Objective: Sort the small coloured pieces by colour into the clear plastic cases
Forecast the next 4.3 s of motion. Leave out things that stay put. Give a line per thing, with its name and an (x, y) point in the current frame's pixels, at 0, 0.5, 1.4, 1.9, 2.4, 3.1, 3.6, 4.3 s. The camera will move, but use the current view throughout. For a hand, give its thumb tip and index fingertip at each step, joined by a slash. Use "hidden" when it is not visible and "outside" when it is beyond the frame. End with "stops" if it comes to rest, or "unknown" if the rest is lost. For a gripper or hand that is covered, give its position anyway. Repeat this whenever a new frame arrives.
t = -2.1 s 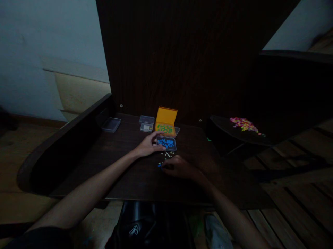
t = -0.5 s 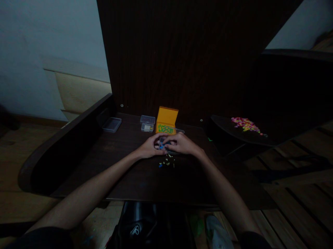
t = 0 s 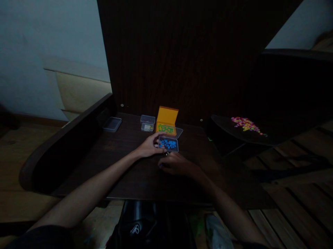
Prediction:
small blue piece: (160, 165) (160, 165) (166, 146) (165, 144) hidden hidden hidden hidden
left hand: (167, 152)/(167, 135) (167, 152)/(167, 134) (167, 154)/(169, 136) (167, 153)/(168, 136) (166, 151)/(166, 133) (166, 150)/(164, 134) (166, 149)/(158, 133) (166, 147)/(162, 129)
right hand: (163, 168)/(160, 168) (164, 170)/(161, 169) (167, 148)/(164, 149) (166, 146)/(164, 147) (189, 131)/(188, 132) (174, 152)/(179, 130) (173, 152)/(178, 131) (175, 149)/(178, 132)

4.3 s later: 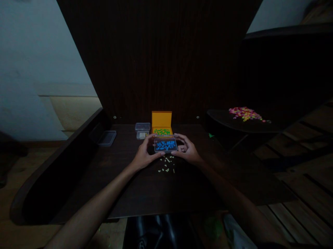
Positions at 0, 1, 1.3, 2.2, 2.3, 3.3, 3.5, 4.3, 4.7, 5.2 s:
left hand: (164, 154)/(156, 135) (163, 154)/(159, 142) (163, 155)/(159, 141) (163, 157)/(160, 141) (163, 157)/(160, 141) (161, 156)/(161, 142) (162, 157)/(163, 139) (162, 156)/(169, 147) (163, 155)/(168, 143) (163, 155)/(169, 148)
right hand: (173, 154)/(175, 135) (173, 154)/(173, 141) (171, 154)/(171, 140) (170, 156)/(171, 137) (170, 156)/(171, 138) (168, 156)/(165, 144) (169, 155)/(166, 142) (170, 152)/(166, 140) (169, 151)/(166, 143) (169, 156)/(166, 146)

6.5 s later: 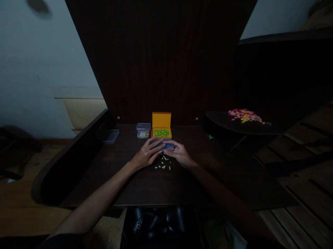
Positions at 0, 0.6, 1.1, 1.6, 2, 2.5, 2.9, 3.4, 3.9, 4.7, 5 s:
clear plastic case of blue pieces: (164, 146) (144, 131) (128, 129) (130, 127) (131, 127) stops
left hand: (160, 153)/(166, 146) (142, 138)/(144, 130) (130, 132)/(129, 128) (132, 130)/(132, 127) (131, 130)/(132, 128) (130, 132)/(132, 128) (134, 133)/(132, 125) (134, 133)/(133, 126) (136, 126)/(131, 122) (116, 138)/(111, 136) (114, 142)/(113, 143)
right hand: (165, 153)/(164, 143) (167, 147)/(169, 136) (167, 147)/(168, 140) (167, 148)/(168, 142) (165, 150)/(166, 144) (165, 150)/(166, 145) (165, 150)/(166, 145) (165, 151)/(165, 146) (167, 148)/(168, 144) (175, 141)/(175, 139) (174, 142)/(173, 141)

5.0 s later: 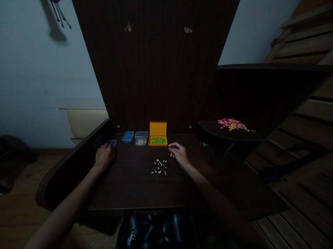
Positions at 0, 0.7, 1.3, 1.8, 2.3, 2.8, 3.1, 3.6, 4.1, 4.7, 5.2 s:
clear hinged plastic case: (109, 146) (163, 149) (164, 152) (160, 151) (157, 148) (157, 149) (157, 149) (162, 153) stops
small pale yellow piece: hidden hidden hidden hidden (164, 161) (163, 162) (167, 155) (163, 154) (164, 155) (163, 155) (161, 154)
left hand: (114, 149)/(112, 150) (156, 155)/(159, 155) (160, 159)/(156, 141) (158, 156)/(152, 138) (155, 152)/(148, 141) (155, 153)/(150, 139) (156, 153)/(151, 138) (163, 160)/(159, 143) (163, 162)/(160, 144) (163, 162)/(160, 144) (161, 159)/(157, 142)
right hand: (169, 148)/(169, 147) (170, 144)/(170, 140) (171, 143)/(169, 147) (169, 145)/(166, 147) (170, 160)/(165, 160) (164, 162)/(162, 163) (168, 155)/(166, 157) (165, 154)/(162, 155) (165, 155)/(163, 156) (164, 156)/(161, 156) (167, 152)/(164, 151)

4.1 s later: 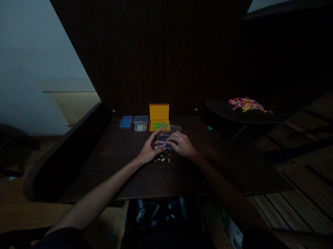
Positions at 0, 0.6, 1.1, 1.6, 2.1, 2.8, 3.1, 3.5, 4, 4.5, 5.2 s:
clear hinged plastic case: (166, 142) (167, 142) (165, 140) (161, 138) (161, 138) (156, 135) (156, 135) (157, 136) (157, 135) (157, 136) (167, 142)
small pale yellow piece: (166, 141) (166, 141) (164, 141) (161, 138) (160, 138) (156, 135) (156, 135) (157, 136) (157, 135) (157, 136) hidden
small pale yellow piece: hidden hidden (169, 155) (169, 155) (169, 155) (169, 154) (169, 154) (169, 154) (169, 154) (169, 153) (168, 142)
left hand: (166, 149)/(162, 130) (166, 149)/(162, 130) (164, 146)/(158, 128) (160, 143)/(154, 127) (160, 143)/(154, 126) (155, 139)/(148, 125) (155, 139)/(148, 125) (155, 139)/(149, 125) (155, 139)/(149, 125) (155, 140)/(150, 125) (166, 150)/(163, 132)
right hand: (168, 142)/(165, 142) (167, 143)/(163, 142) (170, 138)/(167, 138) (170, 141)/(166, 140) (169, 143)/(166, 137) (170, 155)/(166, 151) (170, 155)/(167, 153) (171, 155)/(167, 151) (170, 154)/(168, 154) (169, 152)/(169, 154) (169, 141)/(168, 141)

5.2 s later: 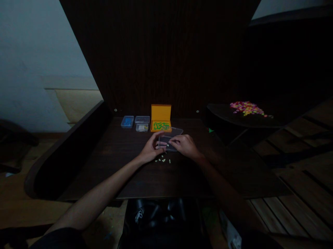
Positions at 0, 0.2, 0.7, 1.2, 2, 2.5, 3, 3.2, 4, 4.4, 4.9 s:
clear hinged plastic case: (168, 142) (168, 142) (166, 141) (159, 137) (168, 143) (166, 141) (158, 136) stops
small pale yellow stick piece: (170, 161) (170, 161) (170, 161) (170, 161) (170, 142) (167, 143) hidden hidden hidden hidden hidden
left hand: (167, 150)/(165, 133) (167, 151)/(165, 133) (165, 148)/(161, 131) (158, 140)/(152, 126) (168, 150)/(164, 133) (165, 147)/(161, 131) (158, 140)/(152, 128) stops
right hand: (170, 142)/(169, 142) (170, 143)/(169, 142) (173, 142)/(170, 140) (171, 162)/(168, 161) (171, 143)/(169, 143) (171, 141)/(170, 141) (165, 155)/(166, 153) (167, 153)/(167, 153) (167, 153)/(165, 151) (167, 152)/(164, 151) (168, 153)/(164, 149)

